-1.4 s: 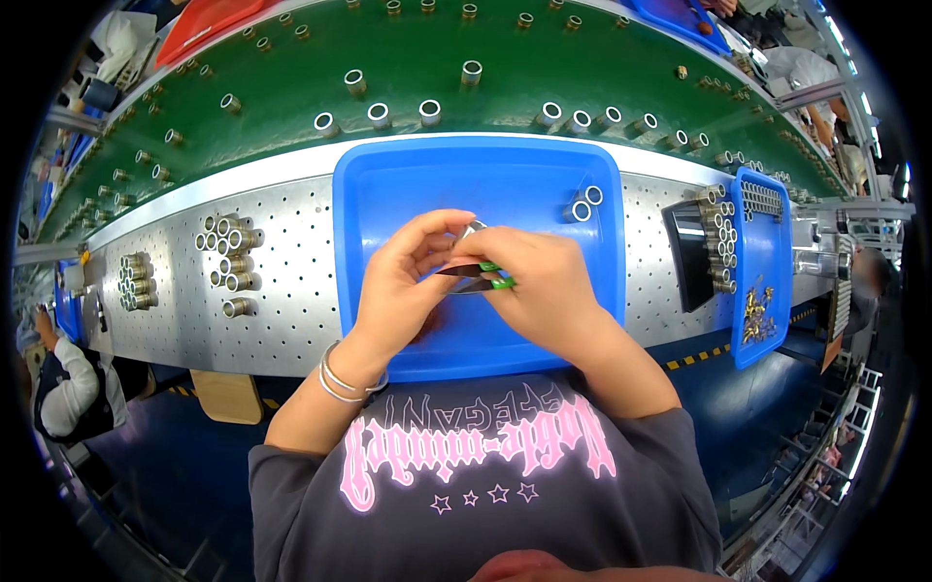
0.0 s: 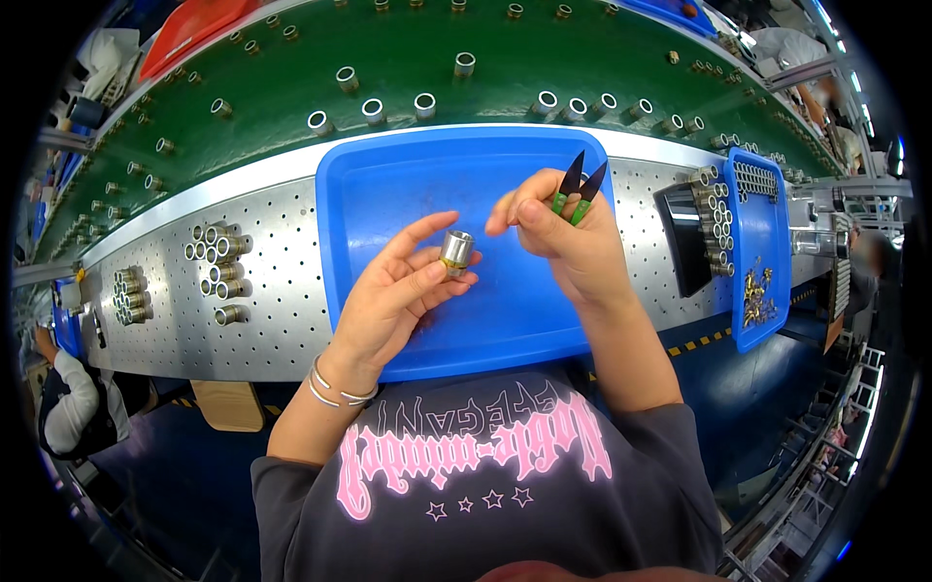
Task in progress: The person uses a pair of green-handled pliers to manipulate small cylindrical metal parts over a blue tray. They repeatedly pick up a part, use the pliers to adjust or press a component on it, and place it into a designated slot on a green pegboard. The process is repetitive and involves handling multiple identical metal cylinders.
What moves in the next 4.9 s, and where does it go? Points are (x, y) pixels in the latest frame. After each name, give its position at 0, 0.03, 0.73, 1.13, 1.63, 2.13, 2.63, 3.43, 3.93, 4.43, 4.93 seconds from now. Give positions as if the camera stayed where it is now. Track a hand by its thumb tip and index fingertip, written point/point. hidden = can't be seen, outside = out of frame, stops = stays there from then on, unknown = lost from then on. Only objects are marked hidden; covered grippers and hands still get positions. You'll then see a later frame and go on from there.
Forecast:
green-handled snips: (577, 192) (575, 190) (572, 149) (654, 177) (646, 181) (494, 240) (483, 250) (481, 250) (482, 245) (492, 250) (503, 244)
small metal cylinder: (456, 252) (457, 253) (472, 272) (439, 243) (450, 261) (406, 231) (419, 233) (425, 235) (427, 236) (436, 240) (434, 240)
left hand: (444, 261)/(453, 218) (444, 262)/(453, 219) (465, 289)/(467, 231) (436, 256)/(438, 211) (451, 277)/(453, 227) (409, 246)/(406, 204) (422, 253)/(416, 208) (427, 255)/(423, 210) (425, 251)/(428, 210) (433, 248)/(437, 212) (426, 253)/(431, 214)
right hand: (520, 204)/(515, 215) (522, 198)/(517, 211) (534, 147)/(531, 161) (625, 171)/(612, 196) (591, 182)/(567, 198) (470, 257)/(473, 223) (464, 258)/(465, 237) (466, 257)/(469, 244) (458, 263)/(461, 240) (475, 251)/(475, 230) (478, 248)/(476, 227)

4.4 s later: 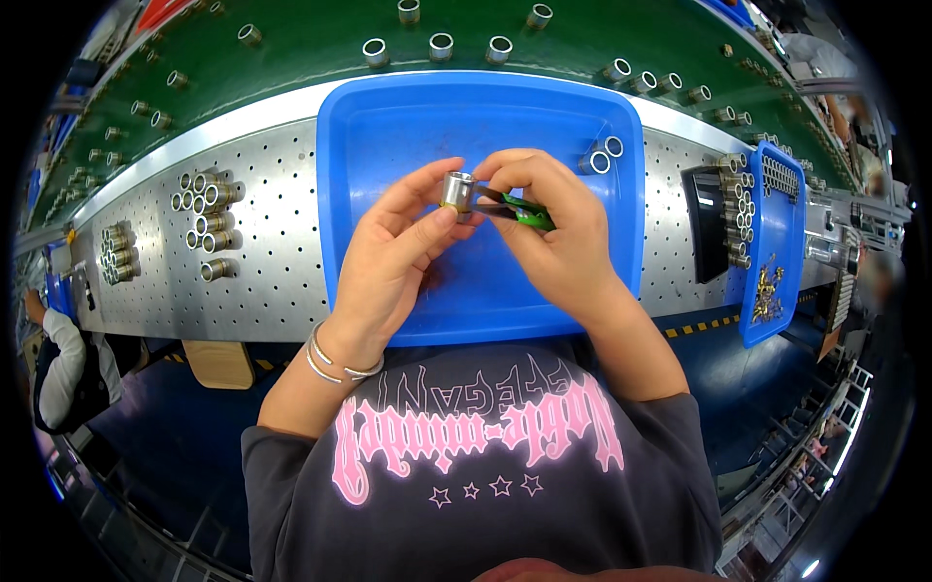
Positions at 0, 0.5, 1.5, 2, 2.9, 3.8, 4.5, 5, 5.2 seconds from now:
green-handled snips: (515, 210) (529, 204) (504, 214) (501, 211) (591, 40) (498, 187) (555, 174) (592, 153) (542, 178)
small metal cylinder: (457, 192) (454, 193) (439, 181) (444, 182) (323, 58) (339, 50) stops
small metal cylinder: (539, 16) (539, 16) (539, 16) (539, 16) (569, 18) (477, 167) (480, 190) (487, 199) (494, 213)
left hand: (448, 203)/(453, 163) (440, 207)/(447, 164) (444, 205)/(438, 154) (454, 218)/(435, 155) (324, 63)/(320, 54) (470, 190)/(473, 127) (459, 212)/(461, 137) (464, 220)/(466, 144) (469, 230)/(476, 156)
right hand: (496, 209)/(499, 186) (499, 207)/(499, 183) (492, 223)/(498, 187) (485, 217)/(492, 200) (569, 35)/(571, 32) (489, 180)/(480, 155) (512, 188)/(516, 167) (530, 173)/(529, 160) (507, 197)/(505, 182)

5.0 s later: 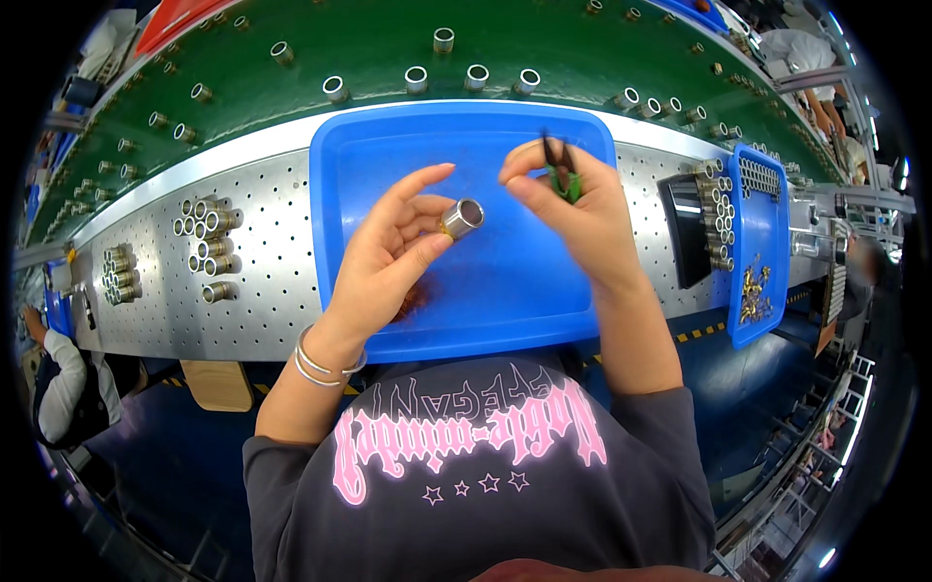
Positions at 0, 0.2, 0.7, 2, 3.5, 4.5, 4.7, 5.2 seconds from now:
green-handled snips: (562, 172) (518, 198) (532, 151) (596, 126) (492, 205) (495, 207) (498, 205) (489, 216)
small metal cylinder: (462, 220) (467, 231) (457, 215) (436, 205) (423, 192) (424, 191) (430, 192) (434, 197)
left hand: (448, 240)/(448, 170) (453, 249)/(457, 181) (456, 240)/(453, 185) (438, 224)/(435, 178) (423, 211)/(417, 165) (419, 203)/(421, 166) (431, 209)/(429, 166) (447, 223)/(438, 170)
right hand: (506, 195)/(505, 182) (487, 218)/(484, 204) (487, 179)/(483, 185) (531, 133)/(513, 143) (461, 218)/(469, 192) (473, 218)/(468, 198) stops

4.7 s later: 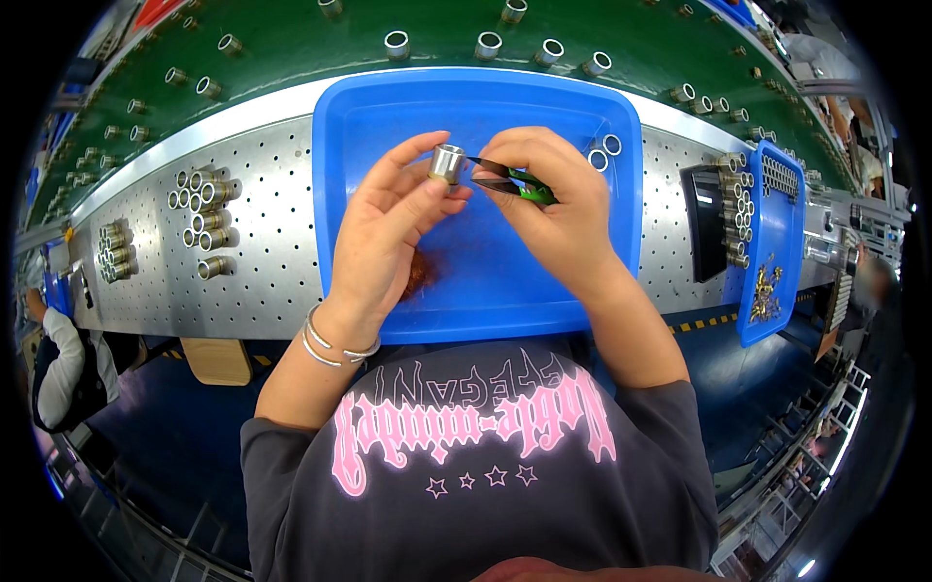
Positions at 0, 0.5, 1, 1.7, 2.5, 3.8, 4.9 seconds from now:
green-handled snips: (518, 182) (508, 193) (515, 205) (501, 184) (514, 183) (505, 175) (603, 260)
small metal cylinder: (447, 164) (451, 171) (453, 178) (431, 161) (423, 161) (395, 38) (395, 38)
small metal cylinder: (514, 10) (514, 10) (514, 10) (514, 10) (514, 10) (457, 159) (598, 299)
left hand: (445, 183)/(443, 136) (462, 199)/(453, 141) (455, 200)/(463, 150) (445, 182)/(431, 129) (444, 178)/(434, 145) (449, 181)/(467, 118) (548, 284)/(538, 211)
right hand: (496, 188)/(491, 164) (495, 190)/(492, 170) (504, 199)/(502, 179) (482, 196)/(480, 167) (493, 192)/(500, 167) (477, 171)/(475, 138) (574, 262)/(581, 244)

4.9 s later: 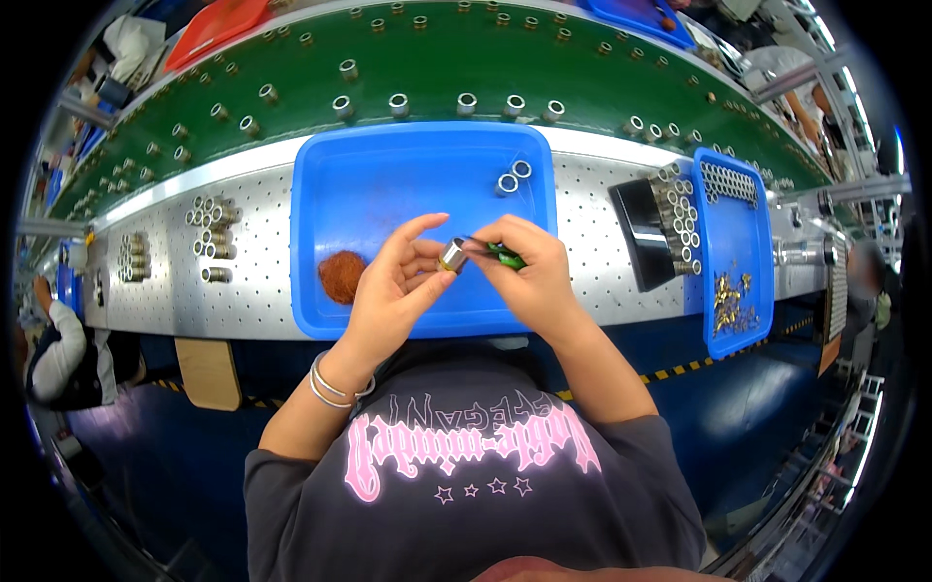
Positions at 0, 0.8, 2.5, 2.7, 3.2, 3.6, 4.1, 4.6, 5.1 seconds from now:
green-handled snips: (499, 253) (481, 189) (418, 226) (419, 228) (425, 227) (410, 235) (427, 223) (420, 232) (435, 227)
small metal cylinder: (454, 256) (402, 223) (362, 207) (364, 210) (365, 212) (368, 216) (372, 217) (377, 226) (381, 233)
left hand: (450, 275)/(442, 220) (402, 243)/(411, 207) (368, 228)/(370, 193) (371, 231)/(371, 195) (370, 231)/(372, 196) (372, 233)/(377, 198) (365, 223)/(379, 201) (386, 244)/(390, 205) (384, 248)/(395, 210)
right hand: (473, 257)/(477, 241) (443, 190)/(441, 200) (401, 230)/(407, 218) (402, 233)/(409, 222) (401, 231)/(410, 220) (391, 245)/(396, 228) (407, 229)/(409, 211) (414, 239)/(406, 216) (421, 234)/(417, 209)

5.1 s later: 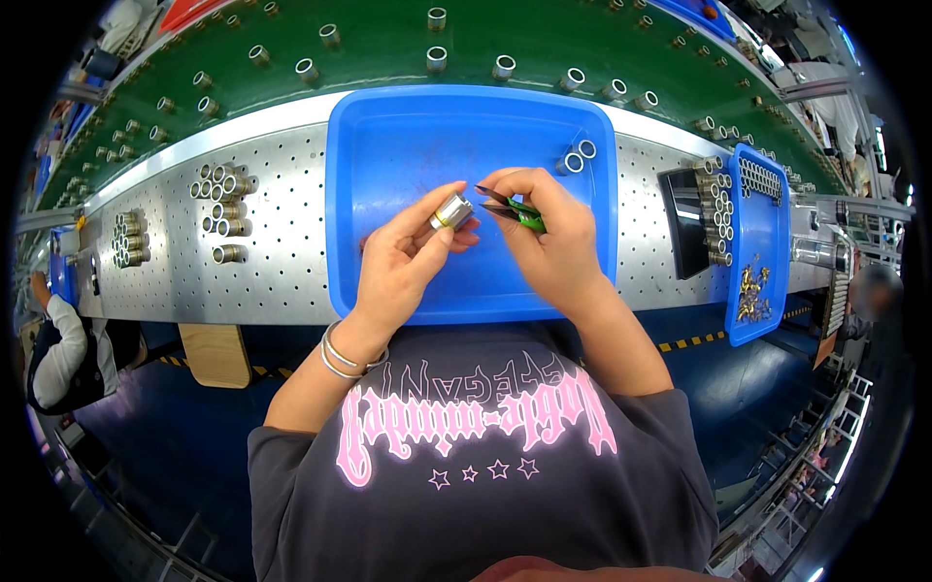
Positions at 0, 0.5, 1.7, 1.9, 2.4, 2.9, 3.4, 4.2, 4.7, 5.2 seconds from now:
green-handled snips: (515, 211) (495, 218) (500, 71) (469, 28) (472, 62) (487, 202) (541, 213) (555, 189) (587, 181) (642, 152)
small metal cylinder: (451, 214) (432, 200) (390, 61) (402, 55) (425, 52) stops
small metal cylinder: (437, 19) (437, 19) (437, 19) (448, 8) (417, 61) (457, 183) (452, 187) (499, 217) (509, 208) (499, 218)
left hand: (450, 229)/(459, 185) (442, 219)/(432, 173) (391, 71)/(386, 74) (397, 70)/(399, 59) (400, 121)/(412, 95) (461, 203)/(460, 156) (438, 201)/(444, 161) (471, 229)/(475, 183) (483, 228)/(485, 184) (477, 238)/(479, 187)
right hand: (497, 217)/(498, 190) (473, 224)/(473, 204) (477, 73)/(483, 67) (463, 36)/(464, 24) (449, 72)/(446, 84) (474, 200)/(459, 167) (504, 216)/(500, 215) (535, 190)/(535, 177) (544, 188)/(546, 187) (607, 139)/(596, 143)

